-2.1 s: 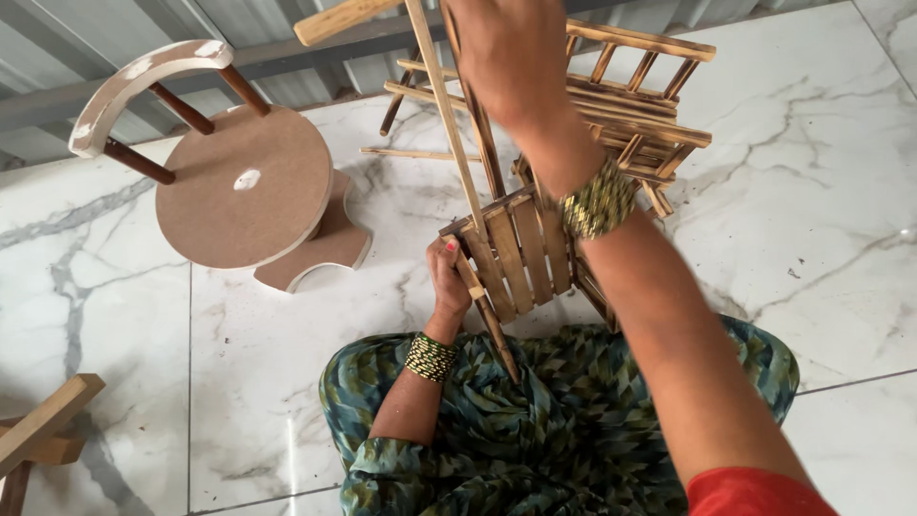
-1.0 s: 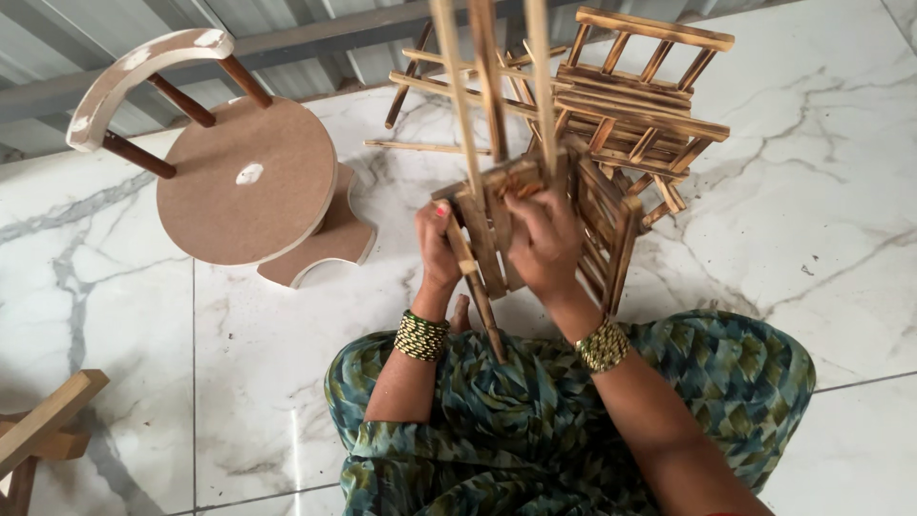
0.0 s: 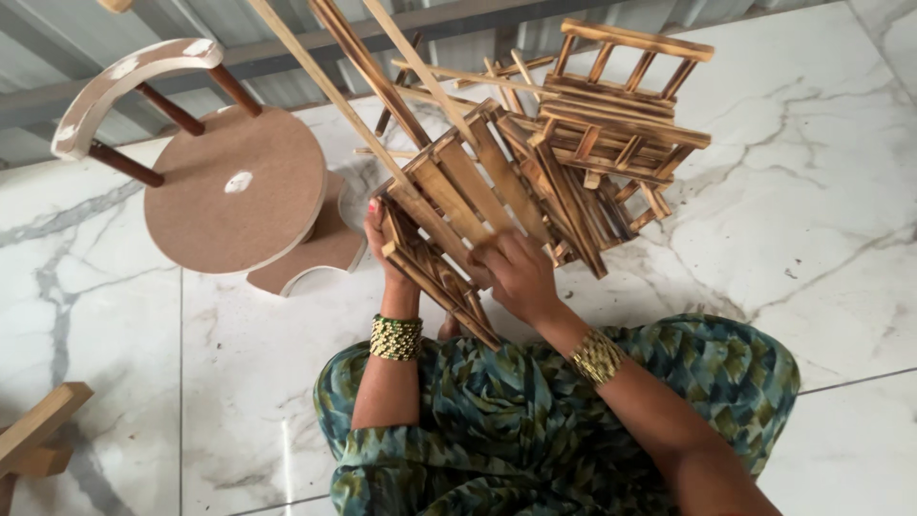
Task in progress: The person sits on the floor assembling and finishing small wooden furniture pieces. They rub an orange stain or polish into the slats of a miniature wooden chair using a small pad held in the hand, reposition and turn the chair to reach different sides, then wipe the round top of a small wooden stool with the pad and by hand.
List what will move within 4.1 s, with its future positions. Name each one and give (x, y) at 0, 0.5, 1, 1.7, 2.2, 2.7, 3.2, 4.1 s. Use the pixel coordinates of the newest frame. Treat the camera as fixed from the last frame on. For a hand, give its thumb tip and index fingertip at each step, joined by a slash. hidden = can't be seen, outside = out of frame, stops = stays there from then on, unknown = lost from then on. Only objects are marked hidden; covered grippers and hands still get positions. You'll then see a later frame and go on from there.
miniature wooden cart with pale slats and long poles: (473, 201) (464, 215) (474, 217) (452, 207) (446, 210) (481, 226) (468, 227) (467, 230)
small orange polishing pad: (480, 255) hidden hidden (493, 204) (514, 194) (538, 182) (543, 196) (553, 186)
left hand: (371, 205)/(399, 190) (377, 214)/(407, 203) (393, 226)/(417, 215) (363, 227)/(387, 208) (364, 233)/(383, 212) (409, 241)/(422, 216) (390, 240)/(410, 216) (375, 232)/(399, 214)
right hand: (491, 251)/(478, 248) (515, 238)/(507, 214) (505, 178)/(501, 166) (502, 213)/(496, 208) (465, 193)/(457, 182) (545, 172)/(543, 163) (552, 199)/(539, 197) (557, 190)/(551, 188)

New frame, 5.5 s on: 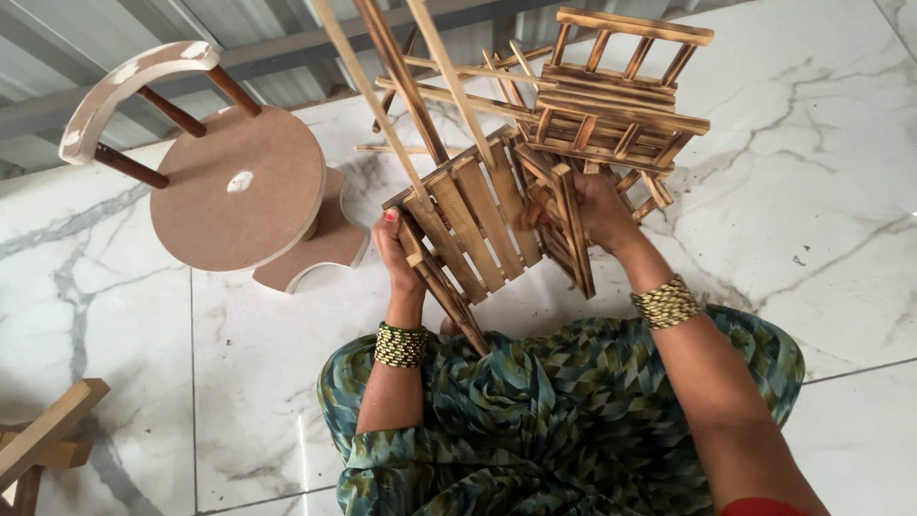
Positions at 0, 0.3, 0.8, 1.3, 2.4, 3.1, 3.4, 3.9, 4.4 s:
miniature wooden cart with pale slats and long poles: (473, 222) (459, 215) (457, 202) (461, 168) (475, 174) (507, 185) (500, 194) (516, 209) (517, 217)
small orange polishing pad: (536, 212) (556, 193) hidden hidden (529, 284) (450, 257) (464, 311) (454, 252) (444, 189)
left hand: (386, 213)/(409, 209) (366, 213)/(393, 199) (358, 195)/(382, 180) (335, 156)/(364, 141) (355, 163)/(386, 149) (388, 170)/(414, 159) (395, 170)/(423, 168) (406, 166)/(434, 173) (405, 172)/(423, 184)
right hand: (545, 206)/(544, 200) (539, 205)/(539, 203) (565, 233)/(559, 227) (582, 216)/(585, 201) (537, 292)/(529, 282) (461, 250)/(452, 249) (476, 293)/(469, 292) (469, 219)/(458, 205) (457, 218)/(451, 208)

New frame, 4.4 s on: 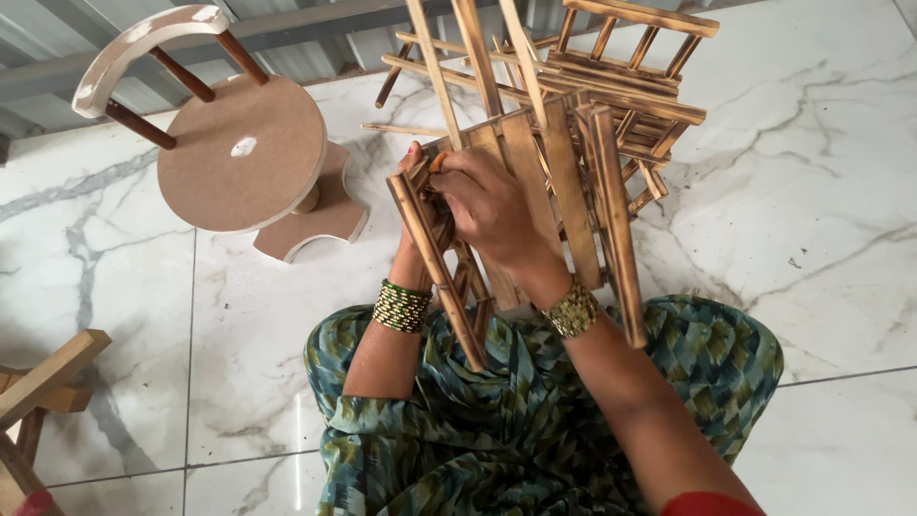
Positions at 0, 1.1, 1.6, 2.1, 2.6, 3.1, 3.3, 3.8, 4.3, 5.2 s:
miniature wooden cart with pale slats and long poles: (513, 201) (494, 169) (501, 184) (512, 195) (469, 162) (486, 160) (499, 180) (504, 206) (505, 232) (516, 183)
small orange polishing pad: (437, 163) hidden (479, 306) (499, 139) (530, 250) (564, 244) (580, 228) (620, 186) (570, 148) (570, 155)
left hand: (405, 149)/(423, 163) (375, 131)/(419, 130) (388, 143)/(435, 144) (417, 148)/(454, 158) (347, 134)/(398, 128) (358, 147)/(399, 134) (371, 153)/(409, 144) (407, 151)/(434, 159) (430, 155)/(444, 166) (487, 172)/(492, 175)
right hand: (449, 193)/(442, 183) (497, 264)/(484, 254) (494, 291)/(475, 289) (488, 189)/(483, 157) (543, 255)/(539, 248) (571, 238)/(573, 236) (618, 203)/(624, 198) (618, 180)/(616, 169) (600, 165)/(576, 147) (566, 156)/(573, 139)

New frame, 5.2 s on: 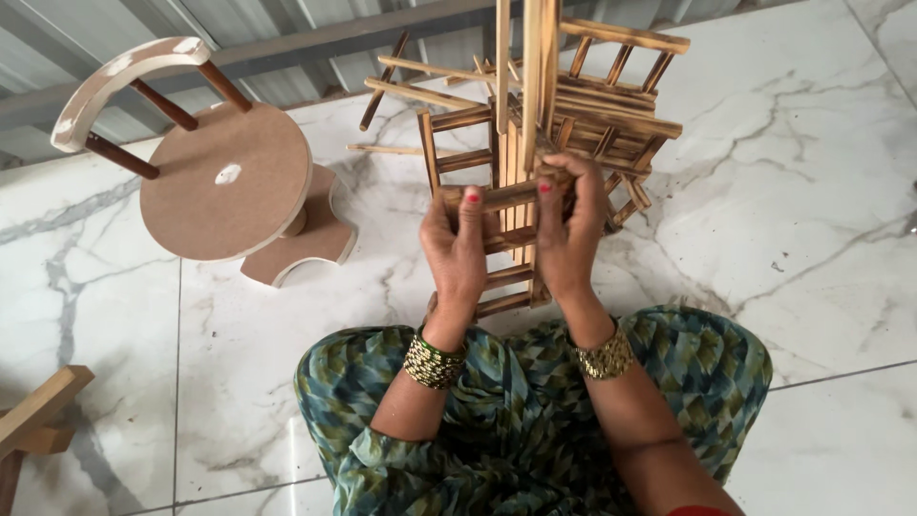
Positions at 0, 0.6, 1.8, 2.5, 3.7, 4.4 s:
miniature wooden cart with pale slats and long poles: (502, 201) (502, 202) (499, 214) (495, 234) (514, 262) (517, 283)
small orange polishing pad: (553, 172) (495, 200) (531, 181) (541, 193) (570, 17) hidden
left hand: (473, 191)/(477, 193) (445, 197)/(471, 206) (407, 229)/(440, 236) (376, 203)/(418, 218) (407, 218)/(444, 242) (404, 203)/(433, 238)
right hand: (549, 174)/(556, 156) (504, 216)/(489, 204) (537, 199)/(525, 199) (541, 218)/(530, 213) (586, 50)/(564, 22) outside

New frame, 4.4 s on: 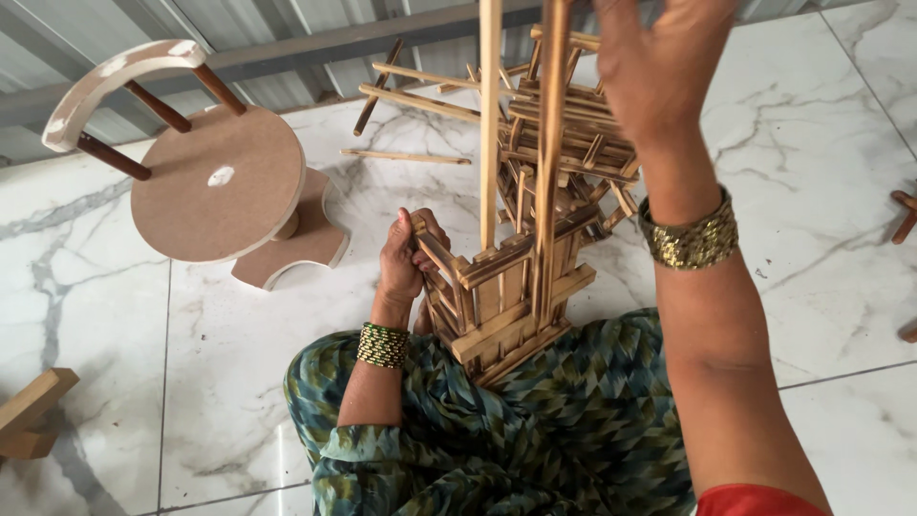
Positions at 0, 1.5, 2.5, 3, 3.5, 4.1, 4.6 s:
miniature wooden cart with pale slats and long poles: (509, 287) (492, 191) (458, 185) (455, 216) (399, 167) (397, 177) (407, 172)
small orange polishing pad: hidden (474, 258) (539, 199) (553, 222) (571, 216) (594, 205) (608, 198)
left hand: (397, 206)/(426, 242) (348, 184)/(389, 189) (323, 195)/(360, 190) (312, 214)/(354, 217) (365, 149)/(368, 167) (428, 169)/(411, 175) (444, 177)/(427, 183)
right hand: outside (496, 257)/(485, 254) (545, 224)/(540, 220) (574, 229)/(568, 219) (576, 224)/(575, 221) (601, 217)/(603, 214) (611, 213)/(615, 211)

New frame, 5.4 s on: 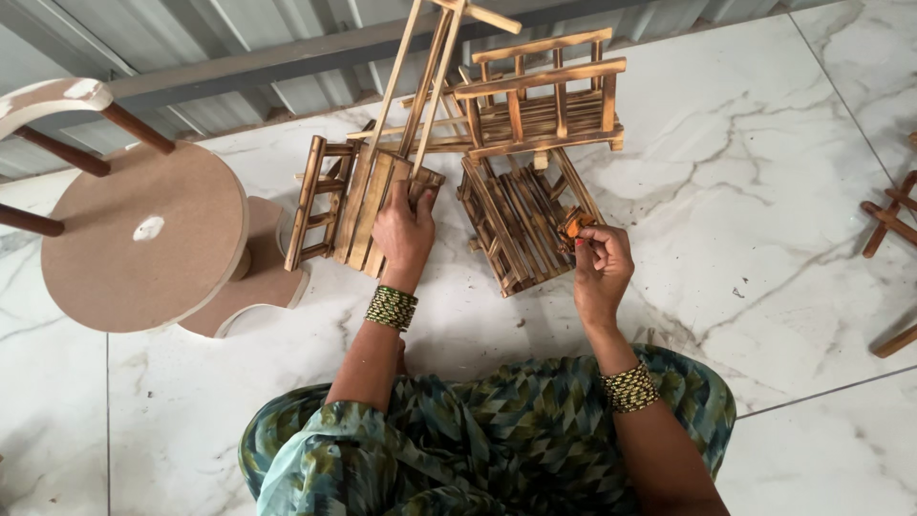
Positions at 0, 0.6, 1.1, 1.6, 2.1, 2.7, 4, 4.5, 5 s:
miniature wooden cart with pale slats and long poles: (370, 208) (370, 213) (365, 214) (363, 214) (363, 216) (361, 230) (374, 170) (358, 110) (386, 105)
small orange polishing pad: (576, 226) (571, 223) (513, 242) (518, 236) (577, 131) (545, 134) hidden (506, 93) (533, 198)
miniature scorched wooden cart with railed sides: (542, 106) (542, 106) (542, 106) (542, 106) (542, 106) (532, 116) (490, 79) (462, 113) (483, 115)
left hand: (426, 193)/(412, 188) (427, 208)/(407, 186) (413, 223)/(393, 200) (407, 229)/(391, 200) (403, 239)/(391, 208) (402, 241)/(394, 213) (400, 216)/(389, 193) (384, 138)/(390, 111) (366, 111)/(362, 77)
right hand: (577, 238)/(580, 235) (574, 235)/(578, 232) (508, 262)/(513, 246) (515, 250)/(518, 236) (580, 127)/(577, 119) (561, 147)/(552, 139) (510, 88)/(500, 70) (509, 107)/(507, 102) (531, 218)/(532, 209)

